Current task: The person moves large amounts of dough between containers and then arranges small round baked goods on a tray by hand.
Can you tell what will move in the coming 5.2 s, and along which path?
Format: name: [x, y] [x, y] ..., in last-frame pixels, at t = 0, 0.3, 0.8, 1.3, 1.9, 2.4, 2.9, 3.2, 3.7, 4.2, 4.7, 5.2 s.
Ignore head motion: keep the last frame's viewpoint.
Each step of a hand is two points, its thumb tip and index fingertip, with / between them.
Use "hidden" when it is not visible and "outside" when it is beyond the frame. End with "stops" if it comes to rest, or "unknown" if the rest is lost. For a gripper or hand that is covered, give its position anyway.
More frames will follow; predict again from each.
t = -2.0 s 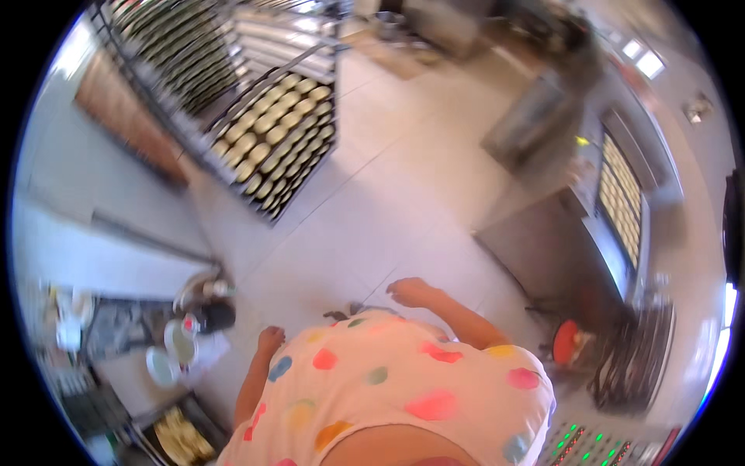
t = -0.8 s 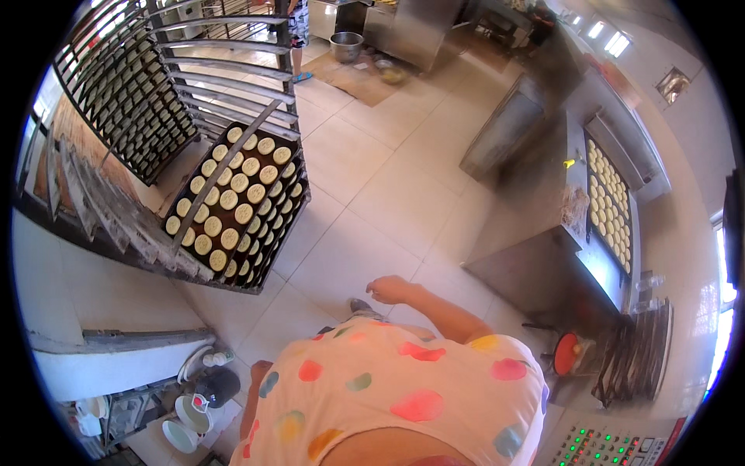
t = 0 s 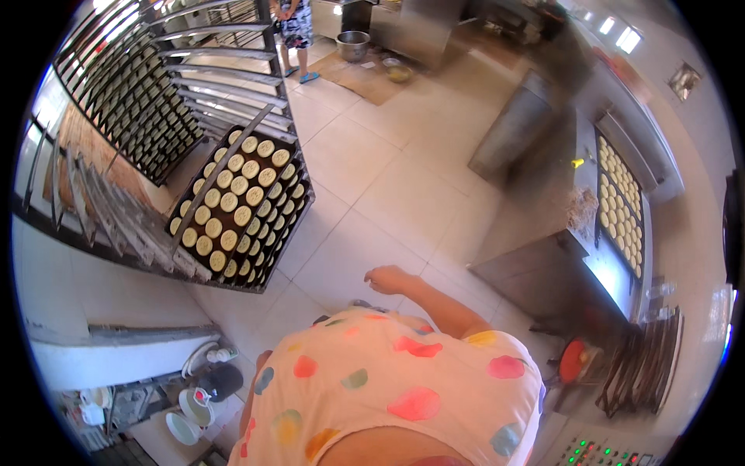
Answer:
left hand: [282, 353]/[277, 352] [286, 351]/[282, 353] [308, 356]/[304, 359] [337, 386]/[338, 393] [313, 412]/[315, 415] [313, 444]/[319, 443] outside outside outside outside outside outside
right hand: [376, 285]/[371, 281] [376, 274]/[372, 270] [366, 266]/[362, 265] [338, 279]/[335, 279] [292, 330]/[291, 329] [246, 387]/[246, 386] [216, 427]/[217, 427] [211, 449]/[212, 448] outside outside outside outside

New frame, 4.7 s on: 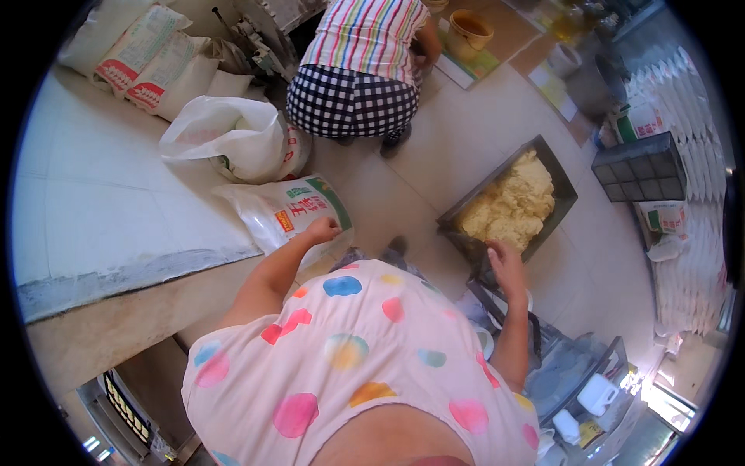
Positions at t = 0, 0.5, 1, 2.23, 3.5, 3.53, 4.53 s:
black metal tub of dough: hidden hidden [354, 70] [354, 70] [418, 123] [420, 124] [428, 123]
left hand: [340, 232]/[337, 233] [356, 202]/[350, 202] [345, 206]/[340, 205] [346, 168]/[341, 165] [368, 157]/[370, 153] [368, 157]/[371, 154] [383, 167]/[383, 165]
right hand: [492, 251]/[492, 243] [488, 248]/[488, 241] [476, 219]/[476, 211] [367, 117]/[364, 112] [412, 177]/[410, 172] [412, 180]/[410, 174] [417, 207]/[421, 200]

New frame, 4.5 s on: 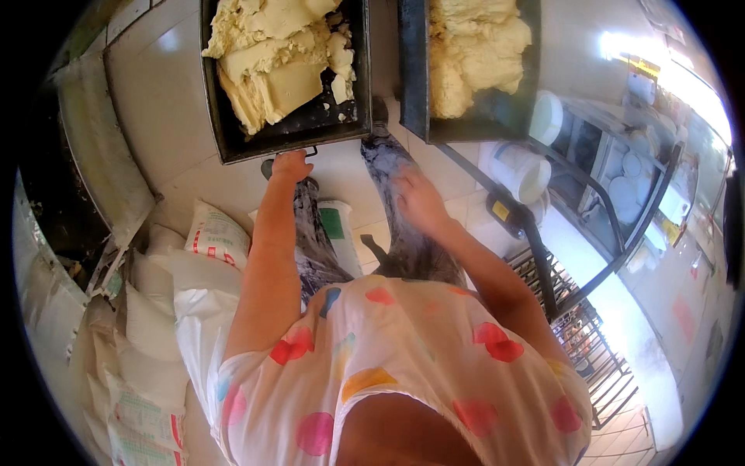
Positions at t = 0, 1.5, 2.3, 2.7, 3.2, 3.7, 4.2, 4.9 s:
black metal tub of dough: [287, 72] [286, 25] [285, 29] [282, 31] [292, 16] stops
left hand: [306, 167]/[302, 160] [297, 156]/[282, 151] [302, 169]/[288, 163] [307, 187]/[295, 177] [189, 208]/[192, 186] [153, 223]/[154, 206] [120, 200]/[126, 194] [56, 129]/[61, 127]
right hand: [403, 198]/[397, 181] [426, 297]/[464, 306] [366, 312]/[420, 309] [376, 307]/[430, 307] [411, 296]/[452, 301] [417, 292]/[458, 298] [427, 295]/[464, 301] unknown

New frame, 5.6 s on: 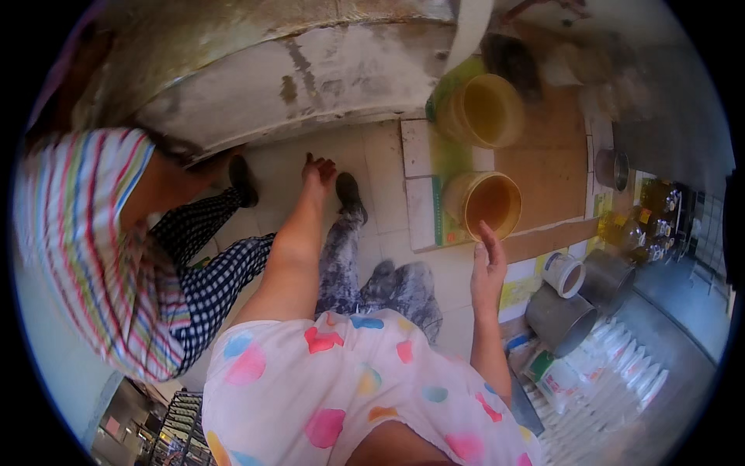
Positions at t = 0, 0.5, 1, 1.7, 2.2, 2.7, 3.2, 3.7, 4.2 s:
white tilting dough mixer trough: [279, 64] [299, 77] [223, 49] [198, 83] [193, 63] [207, 50] [199, 28] [165, 77] [165, 77]
left hand: [311, 156]/[324, 158] [299, 142]/[312, 133] [269, 181]/[291, 164] [249, 148]/[281, 143] [274, 117]/[286, 121] [273, 85]/[282, 93] [266, 138]/[278, 140] [256, 228]/[263, 222] [265, 336]/[260, 334]
right hand: [480, 250]/[481, 232] [455, 128]/[466, 101] [318, 111]/[269, 71] outside outside outside outside [244, 181]/[228, 191] [244, 290]/[237, 299]

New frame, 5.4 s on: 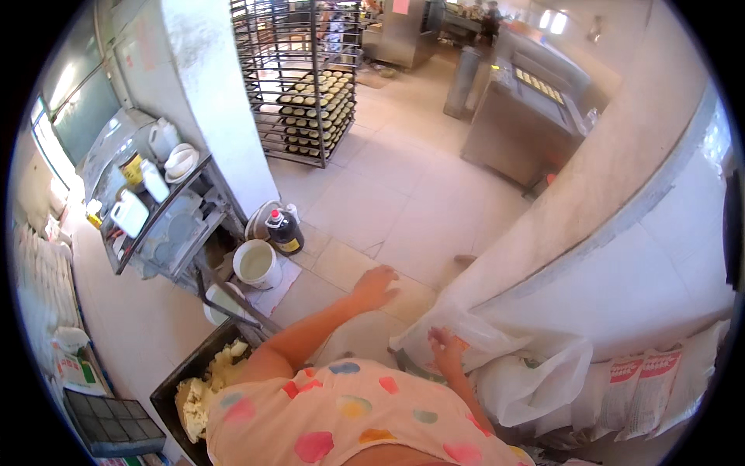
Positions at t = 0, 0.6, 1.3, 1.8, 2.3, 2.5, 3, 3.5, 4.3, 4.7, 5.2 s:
black baking tray of mooncakes: [317, 87] [317, 87] [317, 87] [317, 87] [317, 87] [324, 90] [341, 87] [391, 85] [509, 71] [525, 64] [517, 75]
round stamped mooncake: hidden hidden hidden [340, 69] [340, 69] [338, 71] [350, 73] [402, 75] [529, 77] [546, 82] [534, 91]
round stamped mooncake: hidden hidden hidden [335, 73] [335, 73] [334, 76] [347, 78] [397, 79] [519, 74] [536, 77] [524, 85]
round stamped mooncake: hidden hidden hidden [330, 80] [330, 80] [329, 82] [343, 85] [391, 86] [509, 73] [525, 74] [514, 82]
round stamped mooncake: hidden hidden hidden [322, 89] [322, 89] [320, 92] [337, 93] [382, 92] [494, 66] [510, 65] [500, 73]
round stamped mooncake: hidden hidden hidden [316, 95] [316, 95] [315, 97] [333, 97] [377, 92] [487, 58] [503, 56] [494, 64]
round stamped mooncake: hidden hidden hidden [323, 64] [323, 64] [323, 66] [352, 65] [383, 64] [525, 64] [542, 69] [532, 81]
left hand: [396, 292]/[395, 280] [383, 190]/[380, 188] [357, 117]/[356, 120] [349, 110]/[347, 114] [330, 113]/[328, 117] [327, 115]/[326, 119] [344, 119]/[345, 123] [351, 113]/[354, 123] [465, 56]/[458, 64] [485, 55]/[489, 66] [478, 62]/[477, 71]
right hand: [431, 341]/[433, 330] [437, 224]/[437, 220] [430, 117]/[430, 121] [393, 91]/[392, 95] [355, 90]/[354, 91] [352, 92]/[352, 92] [371, 95]/[371, 94] [425, 92]/[422, 94] [533, 103]/[534, 104] [551, 102]/[552, 103] [537, 102]/[537, 103]

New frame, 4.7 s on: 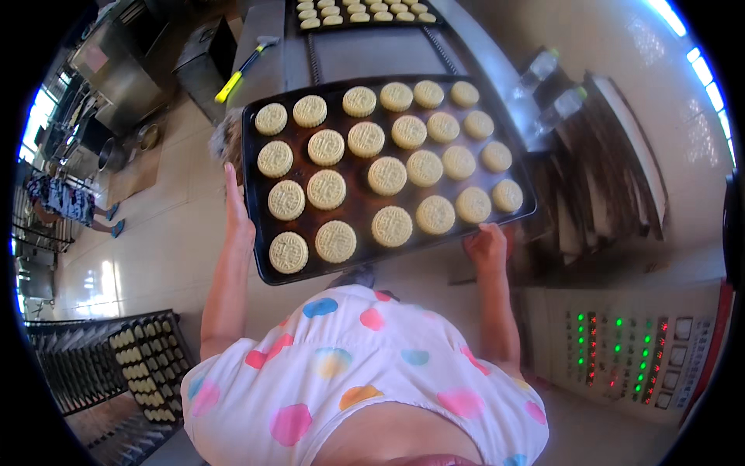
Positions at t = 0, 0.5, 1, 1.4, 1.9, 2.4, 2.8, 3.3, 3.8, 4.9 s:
black baking tray of mooncakes: [384, 167] [352, 166] [349, 173] [351, 169] [344, 168] [338, 162] [333, 160] [328, 158] [341, 154] [348, 154]
round stamped mooncake: [459, 162] [413, 166] [404, 165] [406, 162] [409, 165] [418, 160] stops
round stamped mooncake: [425, 168] [383, 169] [374, 166] [374, 166] [374, 166] [377, 165] [386, 162] stops
round stamped mooncake: [387, 176] [351, 175] [345, 172] [345, 172] [345, 172] [345, 172] [349, 171] [350, 163] stops
round stamped mooncake: [326, 190] [301, 182] [299, 178] [299, 178] [299, 178] [299, 178] [299, 178] [306, 173] [313, 166] [313, 166]
round stamped mooncake: [286, 199] [270, 185] [271, 180] [271, 180] [271, 180] [271, 180] [271, 180] [271, 180] [280, 175] [276, 183]
round stamped mooncake: [428, 94] [392, 111] [385, 109] [385, 109] [385, 109] [385, 109] [385, 109] [385, 109] [385, 109] [393, 105]
left hand: [229, 170]/[260, 172] [228, 163]/[242, 168] [233, 171]/[242, 180] [236, 213]/[243, 225] [243, 233]/[256, 239] [252, 234]/[267, 240] [258, 239]/[277, 246] [269, 237]/[284, 244] [267, 236]/[280, 243] [288, 234]/[293, 239]
right hand: [482, 227]/[482, 224] [437, 220]/[435, 217] [423, 225]/[420, 233] [408, 174]/[411, 146] [403, 177]/[397, 153] [350, 178]/[353, 154] [348, 183]/[344, 163] [304, 184]/[304, 163] [284, 193]/[281, 174] [388, 114]/[386, 97]

